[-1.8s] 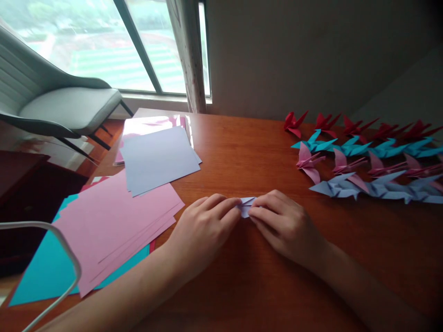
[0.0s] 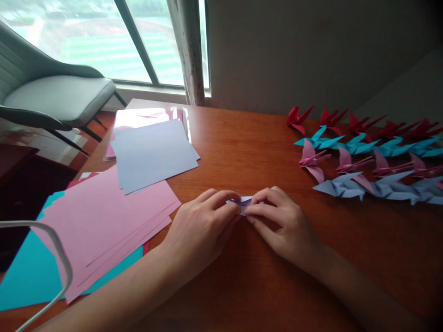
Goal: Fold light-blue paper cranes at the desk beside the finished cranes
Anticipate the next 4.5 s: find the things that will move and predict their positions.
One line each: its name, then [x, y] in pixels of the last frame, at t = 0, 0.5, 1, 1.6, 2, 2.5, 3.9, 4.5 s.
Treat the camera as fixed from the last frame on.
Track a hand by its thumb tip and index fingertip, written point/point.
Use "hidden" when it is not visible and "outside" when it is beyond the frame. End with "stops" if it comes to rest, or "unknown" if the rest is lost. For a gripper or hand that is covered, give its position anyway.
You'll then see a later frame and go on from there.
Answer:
right hand: [251, 214]/[244, 216] [252, 216]/[248, 220] [253, 210]/[252, 217] [252, 207]/[252, 212] [252, 207]/[250, 211] [252, 207]/[250, 211] [259, 208]/[250, 209] [256, 209]/[247, 211]

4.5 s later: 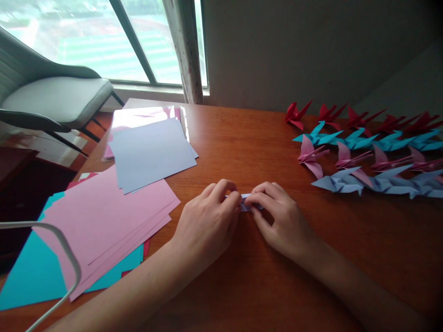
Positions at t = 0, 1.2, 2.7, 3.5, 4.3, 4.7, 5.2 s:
partly folded light-blue paper crane: [244, 202] [240, 181] [252, 182] [246, 175] [245, 175] [242, 173] [249, 177]
left hand: [235, 206]/[237, 206] [209, 178]/[219, 161] [256, 186]/[249, 195] [246, 185]/[243, 196] [246, 192]/[245, 200] [246, 192]/[249, 194] [251, 194]/[250, 201]
right hand: [255, 206]/[246, 208] [248, 186]/[244, 172] [253, 182]/[251, 187] [257, 181]/[257, 179] [258, 188]/[251, 188] [256, 188]/[247, 183] [254, 192]/[252, 186]

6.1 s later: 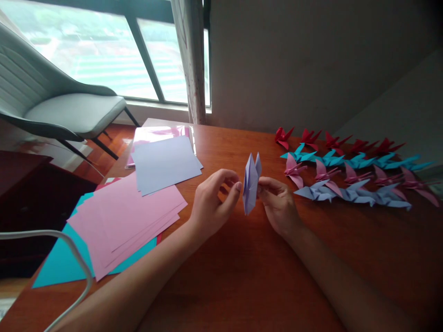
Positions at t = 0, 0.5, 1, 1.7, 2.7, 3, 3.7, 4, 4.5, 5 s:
partly folded light-blue paper crane: [251, 185] [249, 186] [247, 186] [246, 186] [249, 195] [253, 195] [252, 195] [253, 202] [257, 208] [251, 202]
left hand: [242, 186]/[242, 186] [246, 192]/[247, 193] [248, 194]/[245, 196] [247, 188]/[238, 183] [255, 197]/[250, 203] [262, 205]/[255, 213] [259, 200]/[256, 209] [259, 206]/[251, 220] [263, 213]/[255, 226] [261, 204]/[254, 215]
right hand: [254, 186]/[252, 186] [251, 188]/[248, 186] [247, 192]/[247, 194] [248, 189]/[246, 190] [248, 187]/[248, 194] [252, 185]/[254, 197] [250, 188]/[250, 192] [254, 183]/[255, 188] [264, 174]/[263, 181] [254, 182]/[254, 189]

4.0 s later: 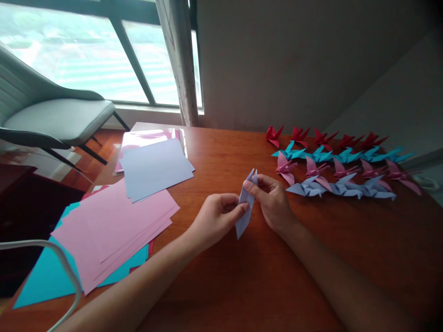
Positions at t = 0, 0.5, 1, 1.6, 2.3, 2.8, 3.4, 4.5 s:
partly folded light-blue paper crane: [245, 203] [249, 208] [243, 203] [240, 198] [246, 192] [245, 200] [252, 192] [250, 193]
left hand: [251, 206]/[244, 220] [255, 213]/[248, 226] [252, 204]/[247, 215] [249, 199]/[246, 209] [254, 203]/[250, 211] [253, 207]/[247, 218] [254, 208]/[248, 217] [253, 204]/[250, 215]
right hand: [244, 183]/[246, 188] [254, 174]/[253, 181] [245, 182]/[246, 189] [247, 181]/[242, 190] [244, 183]/[246, 191] [252, 175]/[255, 185] [263, 167]/[268, 179] [256, 171]/[255, 180]

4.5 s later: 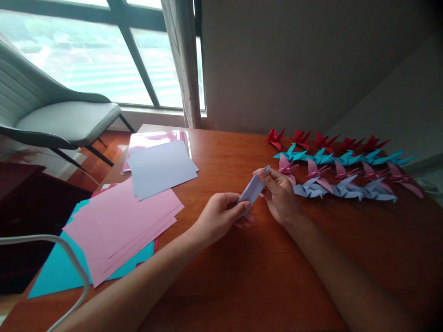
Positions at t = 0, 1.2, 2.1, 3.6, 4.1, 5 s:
partly folded light-blue paper crane: [252, 193] [231, 178] [240, 192] [243, 193] [240, 191] [238, 190]
left hand: [256, 203]/[252, 214] [233, 179]/[234, 187] [245, 188]/[240, 198] [248, 195]/[251, 203] [246, 190]/[249, 198] [243, 185]/[249, 196]
right hand: [259, 171]/[257, 180] [241, 186]/[240, 194] [242, 187]/[244, 192] [251, 182]/[250, 179] [244, 191]/[244, 185] [247, 192]/[239, 191]

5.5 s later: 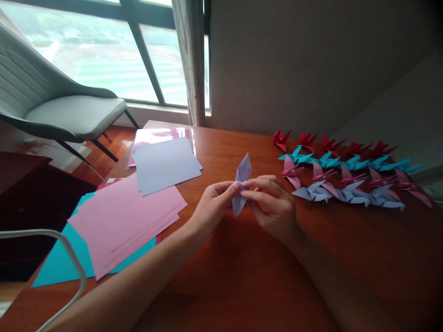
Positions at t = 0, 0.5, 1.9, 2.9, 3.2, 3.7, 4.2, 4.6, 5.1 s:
left hand: [245, 183]/[250, 193] [249, 184]/[253, 192] [260, 202]/[252, 199] [257, 196]/[251, 197] [257, 196]/[252, 197] [251, 186]/[247, 193] [253, 187]/[250, 193] [248, 185]/[246, 187] [249, 187]/[247, 189]
right hand: [250, 197]/[239, 197] [246, 187]/[243, 188] [248, 185]/[247, 185] [246, 191]/[246, 191] [246, 188]/[248, 192] [247, 187]/[245, 189] [248, 185]/[249, 185] [249, 183]/[251, 190] [249, 184]/[248, 194]

